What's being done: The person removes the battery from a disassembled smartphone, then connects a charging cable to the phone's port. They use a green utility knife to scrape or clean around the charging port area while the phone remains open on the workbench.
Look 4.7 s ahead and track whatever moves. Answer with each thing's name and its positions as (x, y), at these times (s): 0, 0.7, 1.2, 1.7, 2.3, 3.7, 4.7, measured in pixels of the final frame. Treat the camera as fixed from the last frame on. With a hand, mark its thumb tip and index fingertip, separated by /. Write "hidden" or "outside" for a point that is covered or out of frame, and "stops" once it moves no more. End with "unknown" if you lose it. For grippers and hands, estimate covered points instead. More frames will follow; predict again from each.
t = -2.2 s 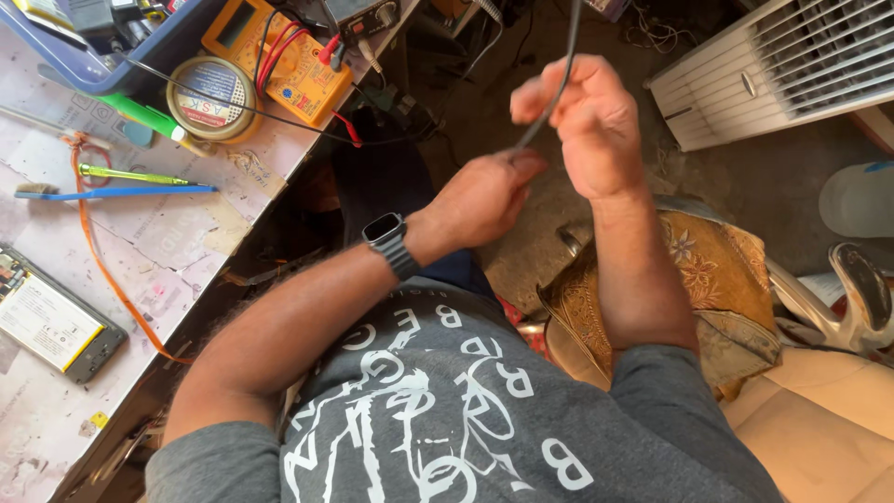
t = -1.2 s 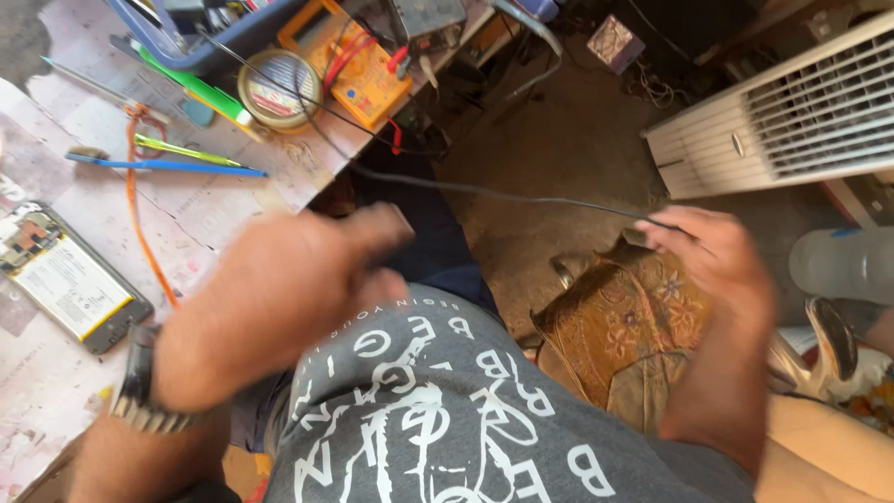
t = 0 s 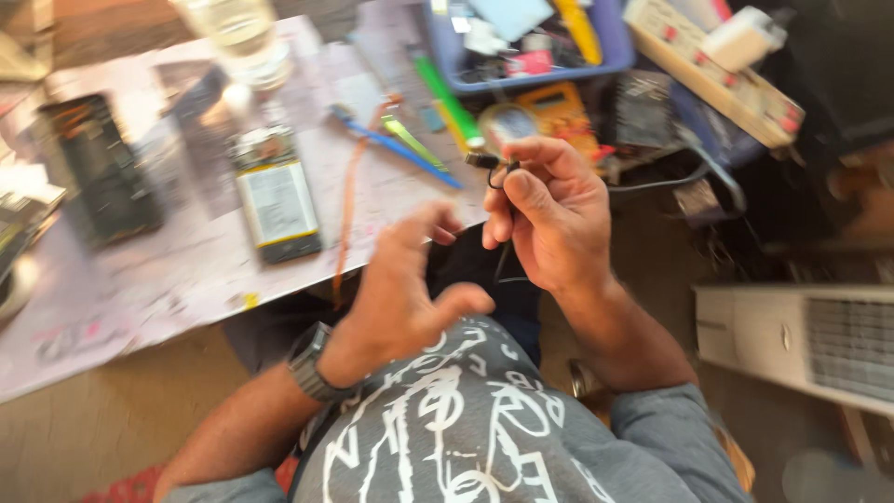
opened smartphone with exposed battery: (274, 196) (274, 196) (274, 196) (287, 219) (265, 230) (226, 216) (170, 228)
black charging cable: (503, 251) (382, 291) (379, 259) (369, 261) (341, 237) (336, 252) (282, 321)
left hand: (482, 294)/(448, 212) (304, 248)/(311, 253) (304, 214)/(235, 213) (309, 209)/(265, 206) (275, 226)/(225, 231) (275, 249)/(230, 224) (184, 226)/(172, 193)
right hand: (522, 176)/(509, 149) (367, 242)/(364, 221) (385, 268)/(379, 256) (380, 261)/(376, 249) (349, 220)/(350, 225) (259, 204)/(268, 188) (285, 303)/(267, 287)

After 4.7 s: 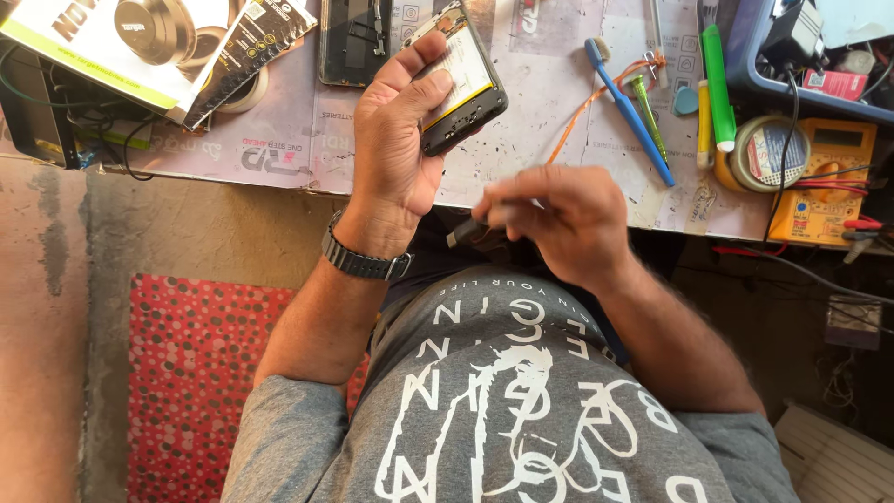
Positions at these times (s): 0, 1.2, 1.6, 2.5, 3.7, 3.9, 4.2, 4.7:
opened smartphone with exposed battery: (453, 78) (453, 92) (460, 98) (447, 91) (446, 93) (450, 96) (448, 90) (488, 90)
black charging cable: (482, 224) (545, 212) (527, 167) (507, 145) (516, 141) (516, 145) (510, 145) (526, 182)
left hand: (439, 82)/(441, 43) (437, 88)/(427, 46) (440, 95)/(438, 58) (439, 94)/(413, 46) (449, 103)/(417, 70) (451, 107)/(421, 67) (453, 105)/(424, 70) (481, 105)/(365, 33)
right hand: (495, 209)/(491, 185) (557, 169)/(566, 155) (540, 169)/(556, 151) (492, 168)/(501, 168) (502, 166)/(509, 163) (501, 170)/(508, 167) (500, 165)/(505, 163) (475, 189)/(540, 111)

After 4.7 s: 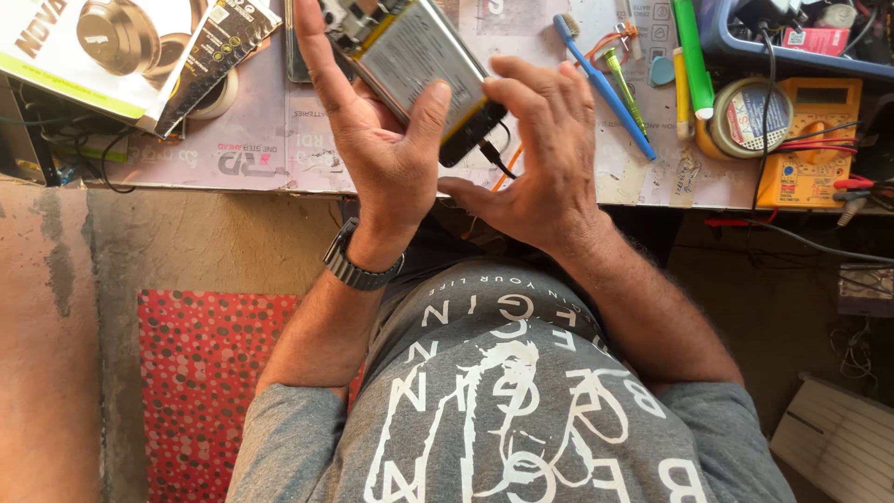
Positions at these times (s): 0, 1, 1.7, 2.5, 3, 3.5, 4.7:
opened smartphone with exposed battery: (408, 67) (362, 76) (393, 84) (429, 78) hidden hidden hidden
black charging cable: (499, 163) (485, 170) (492, 174) (542, 148) (572, 132) stops
left hand: (439, 86)/(308, 20) (387, 91)/(393, 25) (414, 100)/(417, 19) (407, 51)/(412, 42) unknown
right hand: (444, 174)/(499, 87) (445, 182)/(482, 140) (467, 163)/(484, 149) (785, 43)/(803, 45) (540, 222)/(544, 199) (524, 219)/(527, 210) (431, 213)/(414, 203)

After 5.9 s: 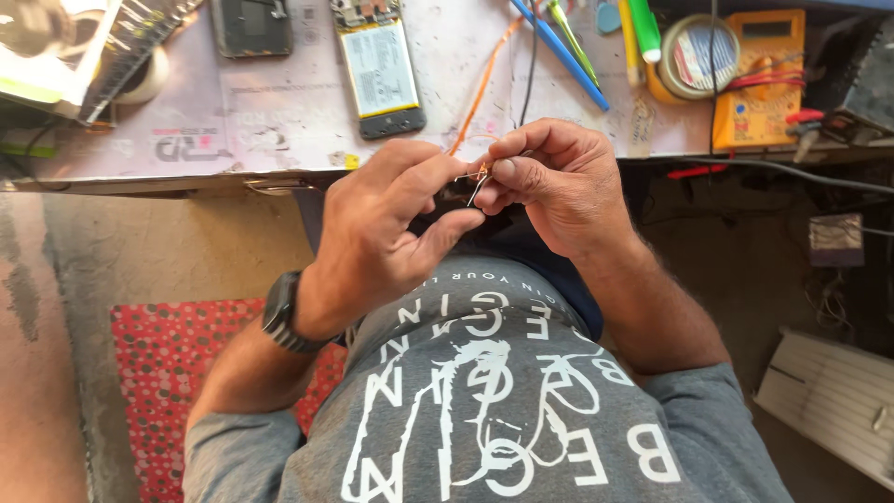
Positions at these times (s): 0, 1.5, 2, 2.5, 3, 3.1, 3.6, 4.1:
opened smartphone with exposed battery: (377, 64) (382, 79) (378, 59) (377, 63) (379, 76) (380, 74) (390, 35) (395, 50)
thin orange wire: (479, 173) (436, 170) (447, 158) (446, 159) (440, 169) (439, 166) (438, 145) (432, 137)
left hand: (474, 214)/(459, 164) (388, 68)/(349, 61) (381, 70)/(340, 52) (379, 71)/(350, 43) (388, 63)/(355, 51) (382, 51)/(357, 38) (379, 23)/outside (385, 49)/(376, 14)
right hand: (510, 164)/(504, 152) (507, 121)/(510, 111) (501, 124)/(502, 115) (506, 105)/(508, 100) (505, 103)/(505, 96) (504, 100)/(503, 93) (472, 83)/(474, 68) (456, 78)/(463, 71)

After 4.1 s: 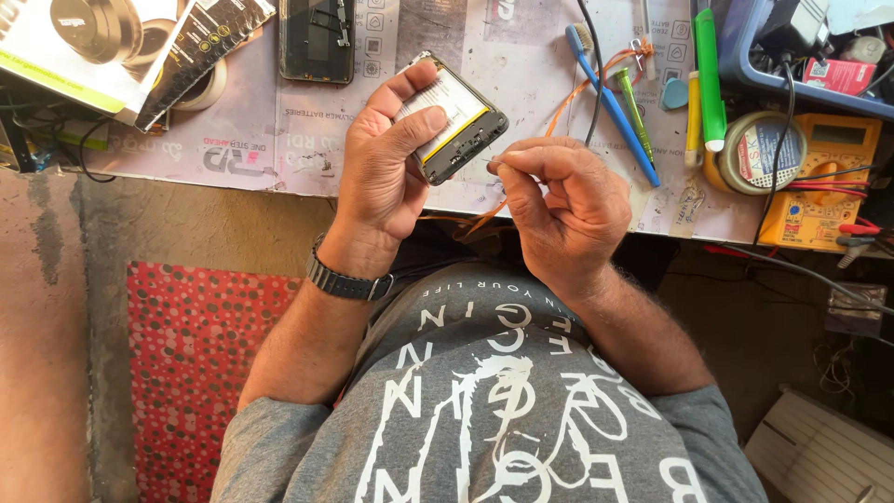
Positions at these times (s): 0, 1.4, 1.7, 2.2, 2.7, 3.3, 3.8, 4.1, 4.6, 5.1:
thin orange wire: (472, 221) (474, 234) (479, 230) (477, 234) (480, 226) (485, 227) stops
left hand: (436, 114)/(432, 69) (449, 119)/(427, 67) (447, 117)/(422, 68) (449, 116)/(427, 67) (454, 121)/(434, 66) stops

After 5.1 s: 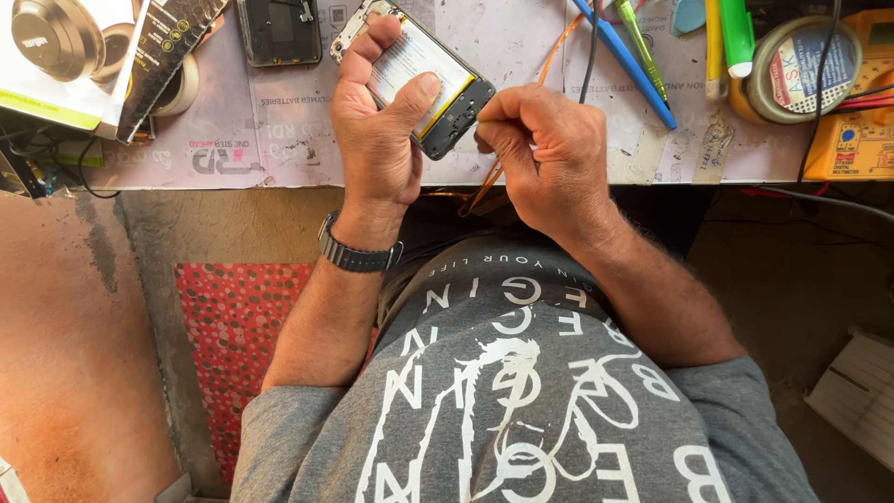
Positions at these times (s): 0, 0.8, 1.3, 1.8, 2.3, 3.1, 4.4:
opened smartphone with exposed battery: (413, 77) (416, 80) (415, 75) (413, 75) (411, 75) (417, 77) (433, 71)
left hand: (429, 84)/(396, 25) (435, 88)/(401, 26) (432, 82)/(396, 25) (429, 82)/(390, 27) (427, 82)/(388, 29) (431, 83)/(398, 26) (395, 87)/(409, 24)
right hand: (481, 116)/(489, 118) (482, 126)/(489, 131) (489, 117)/(497, 119) (486, 118)/(494, 119) (487, 121)/(496, 122) (486, 117)/(492, 120) (508, 92)/(527, 80)

